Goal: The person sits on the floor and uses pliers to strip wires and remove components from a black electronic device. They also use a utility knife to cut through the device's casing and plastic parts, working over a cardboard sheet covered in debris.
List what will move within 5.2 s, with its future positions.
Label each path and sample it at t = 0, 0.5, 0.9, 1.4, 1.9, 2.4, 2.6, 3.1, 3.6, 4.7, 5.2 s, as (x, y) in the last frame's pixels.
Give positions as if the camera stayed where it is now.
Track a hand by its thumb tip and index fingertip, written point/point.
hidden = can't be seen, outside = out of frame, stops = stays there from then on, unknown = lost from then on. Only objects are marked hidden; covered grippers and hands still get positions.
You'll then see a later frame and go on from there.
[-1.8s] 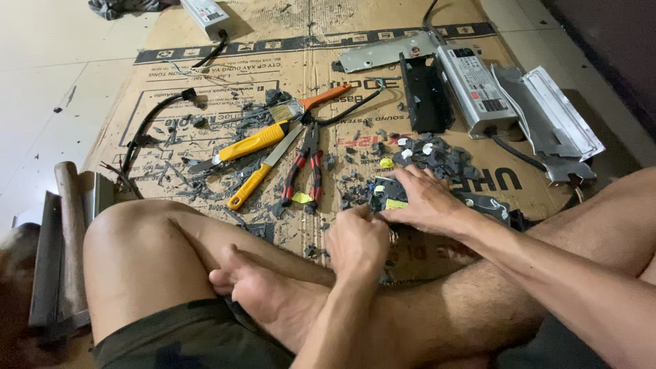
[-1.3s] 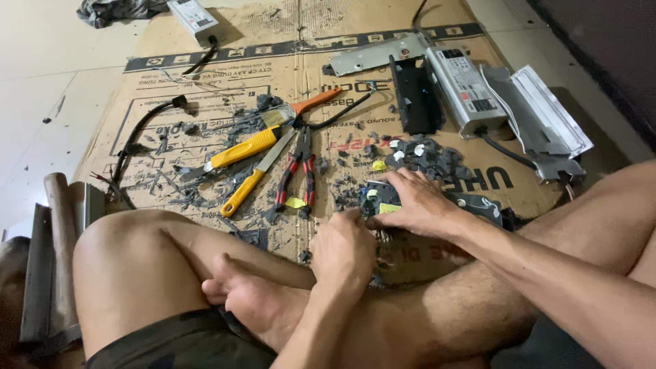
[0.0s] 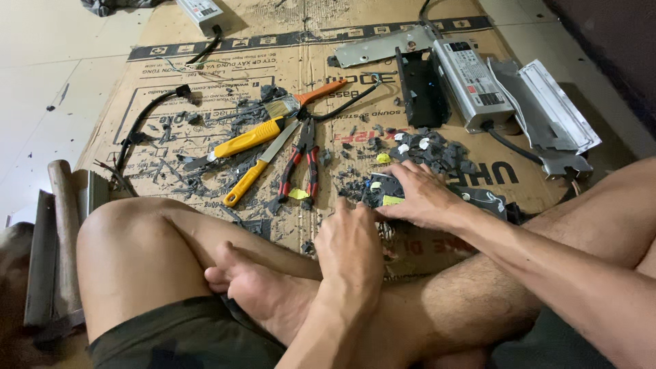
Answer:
black potted circuit board: (439, 201) (439, 200) (440, 202) (438, 201) (439, 202) (442, 209) (444, 214) (446, 215) (445, 215) (444, 208) (440, 209)
thin metal screwdriver: hidden hidden (345, 218) (345, 216) (345, 214) (326, 205) (318, 202) (299, 193) (299, 193) (299, 185) (307, 183)
left hand: (359, 227)/(361, 222) (359, 209)/(360, 212) (349, 208)/(356, 211) (360, 216)/(366, 210) (359, 210)/(365, 208) (300, 183)/(294, 175) (334, 187)/(325, 187) (373, 210)/(372, 205) (360, 203)/(359, 197) (303, 188)/(290, 177) (318, 200)/(313, 205)
right hand: (380, 211)/(385, 173) (379, 212)/(386, 175) (378, 220)/(381, 179) (379, 222)/(378, 183) (378, 223)/(380, 181) (364, 216)/(374, 192) (386, 217)/(382, 196) (373, 229)/(385, 192) (375, 231)/(382, 190) (370, 233)/(379, 184) (363, 237)/(378, 195)

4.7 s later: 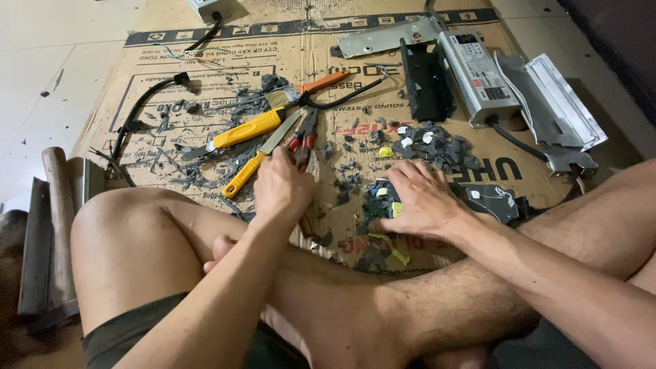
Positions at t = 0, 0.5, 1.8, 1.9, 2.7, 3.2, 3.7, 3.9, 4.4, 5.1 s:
thin metal screwdriver: (299, 176) (308, 175) hidden hidden (346, 204) hidden hidden hidden (350, 193) hidden
left hand: (303, 180)/(290, 168) (319, 192)/(313, 198) (358, 215)/(350, 222) (350, 210)/(352, 212) (347, 184)/(350, 188) (372, 219)/(369, 222) (380, 210)/(369, 199) (375, 202)/(379, 202) (344, 190)/(351, 189) (349, 209)/(358, 212)
right hand: (371, 227)/(381, 177) (364, 231)/(380, 189) (366, 239)/(380, 195) (374, 234)/(378, 196) (401, 205)/(384, 192) (400, 203)/(381, 191) (417, 199)/(399, 181) (405, 203)/(394, 174) (363, 215)/(393, 170) (406, 215)/(382, 182)

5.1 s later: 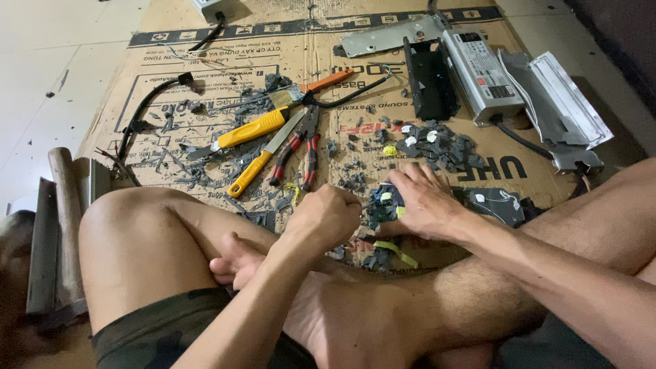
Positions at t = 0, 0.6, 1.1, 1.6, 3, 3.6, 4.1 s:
thin metal screwdriver: hidden hidden (354, 210) (355, 208) (369, 231) (372, 234) hidden
left hand: (352, 208)/(361, 211) (342, 228)/(347, 230) (361, 211)/(362, 212) (343, 202)/(351, 208) (365, 226)/(367, 229) (368, 221)/(375, 237) (374, 223)/(382, 227)
right hand: (409, 213)/(384, 180) (411, 205)/(387, 189) (372, 234)/(387, 192) (386, 224)/(383, 178) (375, 220)/(386, 185) stops

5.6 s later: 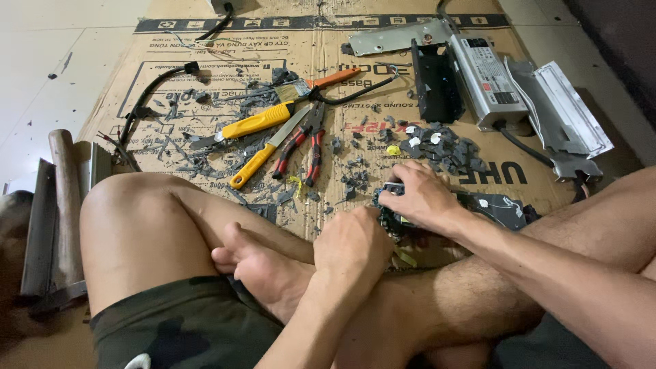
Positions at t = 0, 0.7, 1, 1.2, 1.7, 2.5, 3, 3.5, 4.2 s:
black potted circuit board: (451, 211) (456, 211) (456, 210) (445, 206) (449, 197) (448, 195) (447, 193) (442, 201) (447, 202)
red and black pliers: (306, 140) (306, 140) (306, 140) (306, 140) (310, 131) (322, 177) (333, 194) (342, 191) (339, 194)
left hand: (370, 213)/(372, 229) (368, 214)/(369, 232) (370, 221)/(377, 234) (358, 216)/(361, 231) (317, 168)/(309, 165) (318, 200)/(297, 183) (315, 196)/(310, 198) (338, 197)/(320, 204) (356, 203)/(330, 214)
right hand: (381, 190)/(389, 187) (368, 199)/(390, 191) (370, 193)/(387, 188) (400, 239)/(403, 185) (407, 214)/(425, 171) (369, 189)/(387, 172) (371, 175)/(381, 172) (396, 219)/(411, 176) (396, 219)/(410, 174)

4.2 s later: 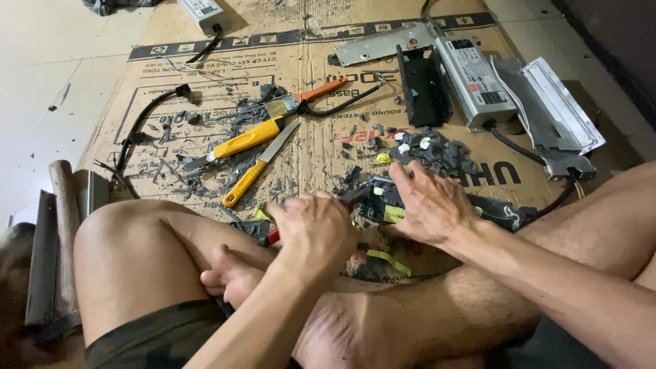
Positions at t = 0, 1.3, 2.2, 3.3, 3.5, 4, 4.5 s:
black potted circuit board: (439, 208) (431, 192) (429, 198) (437, 186) (439, 187) (440, 197) (440, 195)
red and black pliers: (326, 208) (336, 204) (328, 192) (286, 187) (286, 194) stops
left hand: (344, 216)/(320, 228) (333, 214)/(324, 210) (331, 201)/(321, 211) (315, 195)/(301, 176) (325, 224)/(319, 227) (353, 229)/(360, 223) (369, 223)/(364, 207)
right hand: (389, 228)/(400, 182) (383, 194)/(389, 161) (431, 158)/(430, 152) (407, 214)/(394, 169) (370, 219)/(383, 166) (370, 220)/(389, 175) (374, 220)/(393, 174)

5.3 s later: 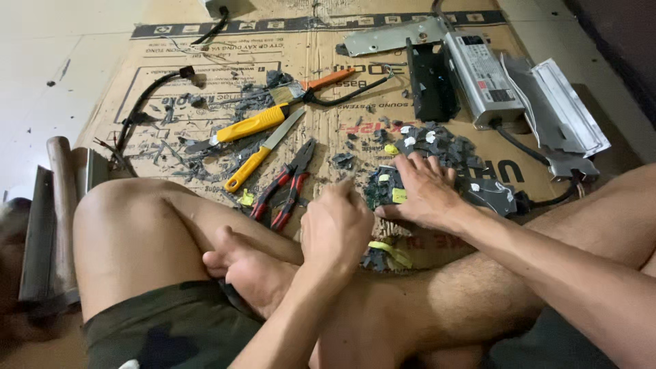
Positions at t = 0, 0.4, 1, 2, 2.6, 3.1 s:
thin metal screwdriver: (345, 188) hidden hidden (360, 188) (340, 175) (340, 175)
left hand: (358, 196)/(361, 190) (361, 214)/(365, 213) (376, 210)/(376, 204) (361, 197)/(367, 192) (347, 189)/(349, 189) (358, 188)/(355, 195)
right hand: (370, 214)/(397, 170) (370, 214)/(395, 168) (373, 213)/(393, 169) (378, 214)/(392, 169) (386, 206)/(401, 165) (411, 203)/(388, 182)

